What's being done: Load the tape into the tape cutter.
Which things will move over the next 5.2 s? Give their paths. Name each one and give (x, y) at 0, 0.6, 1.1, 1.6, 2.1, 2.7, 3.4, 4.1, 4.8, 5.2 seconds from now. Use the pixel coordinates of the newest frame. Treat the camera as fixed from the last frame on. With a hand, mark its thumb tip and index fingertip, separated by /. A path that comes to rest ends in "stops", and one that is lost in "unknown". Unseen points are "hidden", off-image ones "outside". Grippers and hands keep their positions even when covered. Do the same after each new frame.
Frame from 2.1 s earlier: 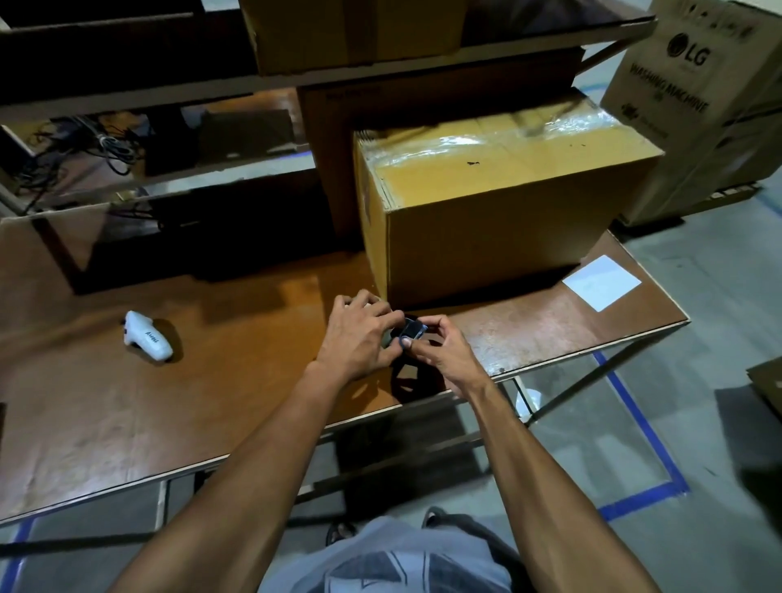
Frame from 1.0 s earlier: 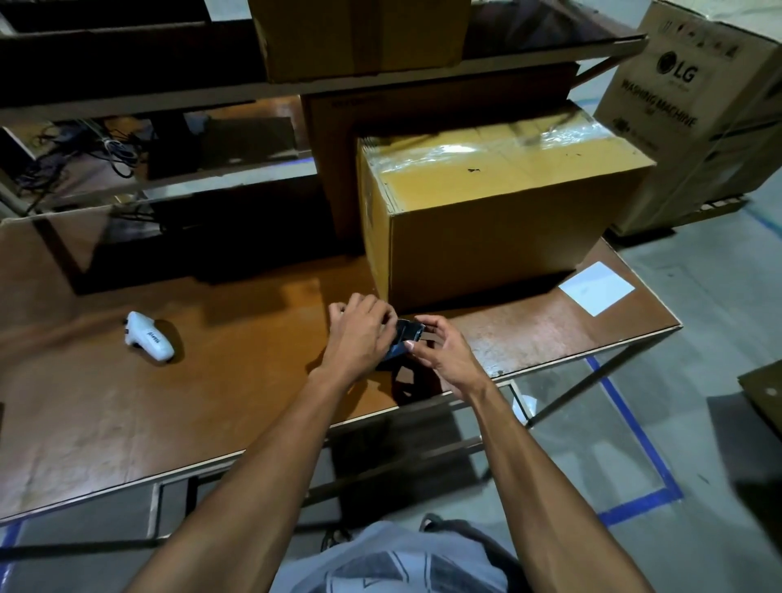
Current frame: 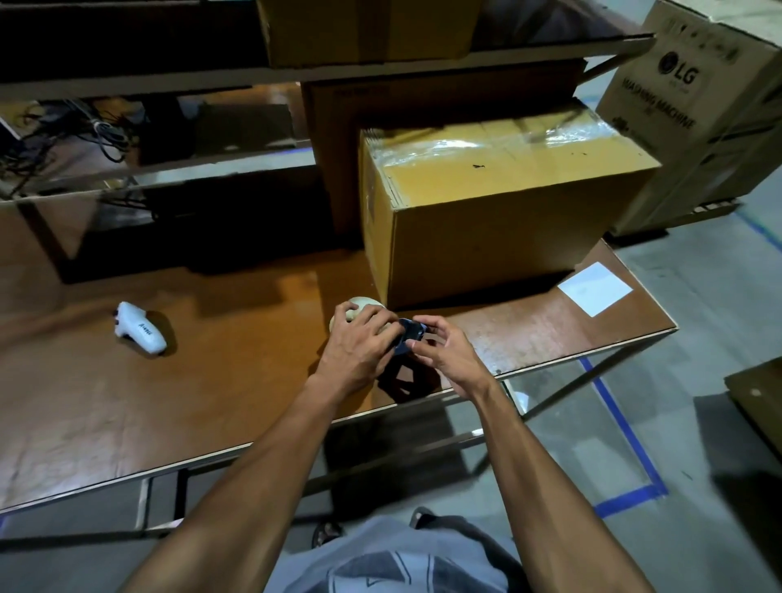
blue and black tape cutter: (404, 337) (398, 336) (396, 336) (394, 338) (397, 336) (401, 332) (407, 333) (408, 331) (408, 326) (411, 322)
left hand: (392, 349)/(393, 326) (389, 337)/(387, 320) (392, 331)/(391, 313) (389, 339)/(398, 309) (390, 339)/(393, 315) (393, 331)/(392, 314) (397, 337)/(396, 320) (398, 331)/(393, 324) (397, 321)/(392, 318) (405, 326)/(401, 321)

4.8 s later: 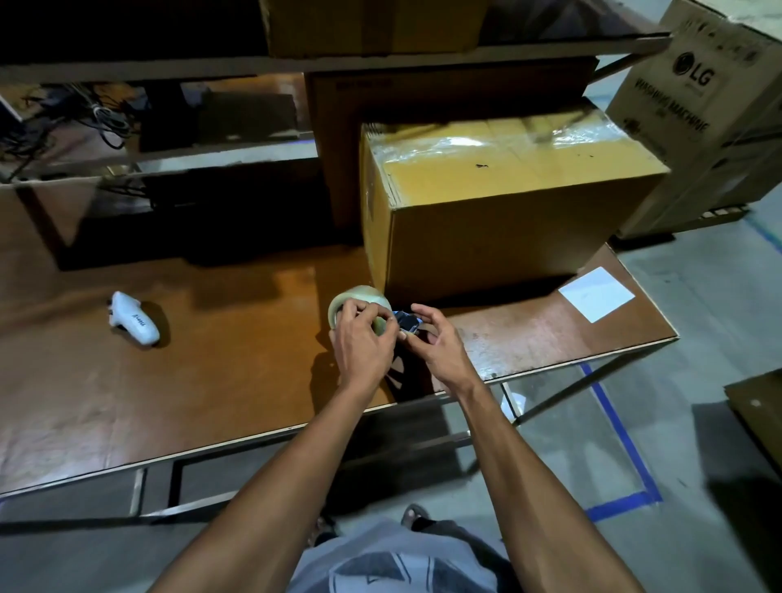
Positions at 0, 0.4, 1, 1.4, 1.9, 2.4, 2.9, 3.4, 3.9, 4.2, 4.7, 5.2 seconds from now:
blue and black tape cutter: (403, 325) (406, 322) (409, 330) (409, 337) (400, 347) (398, 350) stops
roll of clear tape: (359, 307) (360, 302) (368, 306) (370, 311) (389, 321) (387, 324) (386, 327) (384, 326) (381, 327) (380, 327) (374, 324) (374, 324)
left hand: (392, 320)/(387, 317) (400, 326)/(396, 320) (407, 340)/(402, 329) (407, 353)/(404, 336) (398, 346)/(386, 292) (389, 348)/(385, 296) (381, 347)/(374, 304) (396, 335)/(372, 304) (391, 334)/(372, 306) (388, 335)/(369, 307) (374, 324)/(359, 311) (371, 320)/(357, 313)
right hand: (404, 338)/(413, 313) (403, 336)/(413, 308) (418, 330)/(414, 336) (423, 339)/(419, 349) (422, 339)/(425, 339) (428, 340)/(429, 343) (417, 329)/(424, 345) (429, 339)/(432, 340) (428, 337)/(433, 339) (431, 338)/(433, 340) (432, 346)/(434, 345) (438, 327)/(434, 338)

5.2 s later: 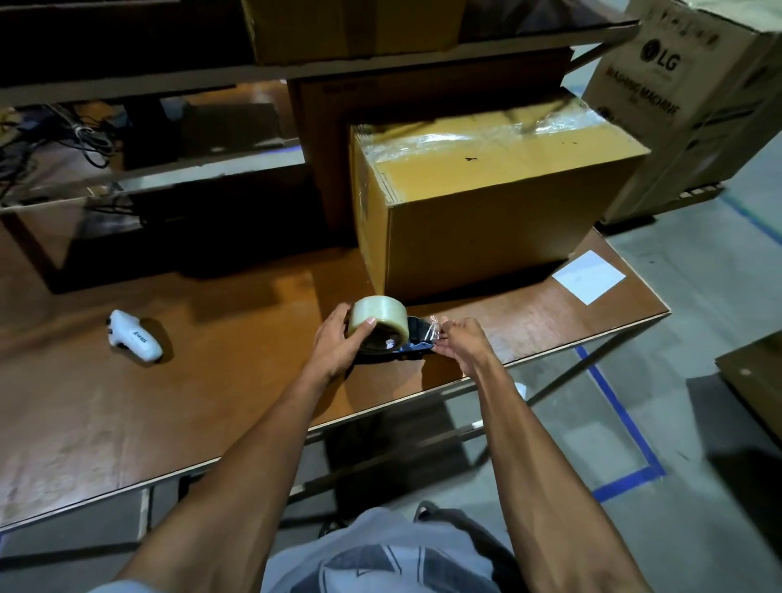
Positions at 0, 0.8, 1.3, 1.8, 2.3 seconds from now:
blue and black tape cutter: (400, 345) (398, 338) (387, 337) (357, 340) (362, 338)
roll of clear tape: (379, 322) (380, 318) (367, 318) (338, 322) (341, 323)
left hand: (376, 318)/(361, 312) (369, 317)/(346, 308) (355, 324)/(339, 302) (331, 325)/(313, 304) (329, 336)/(312, 303)
right hand: (441, 320)/(438, 332) (439, 324)/(445, 323) (429, 324)/(426, 326) (398, 331)/(395, 324) (424, 329)/(423, 321)

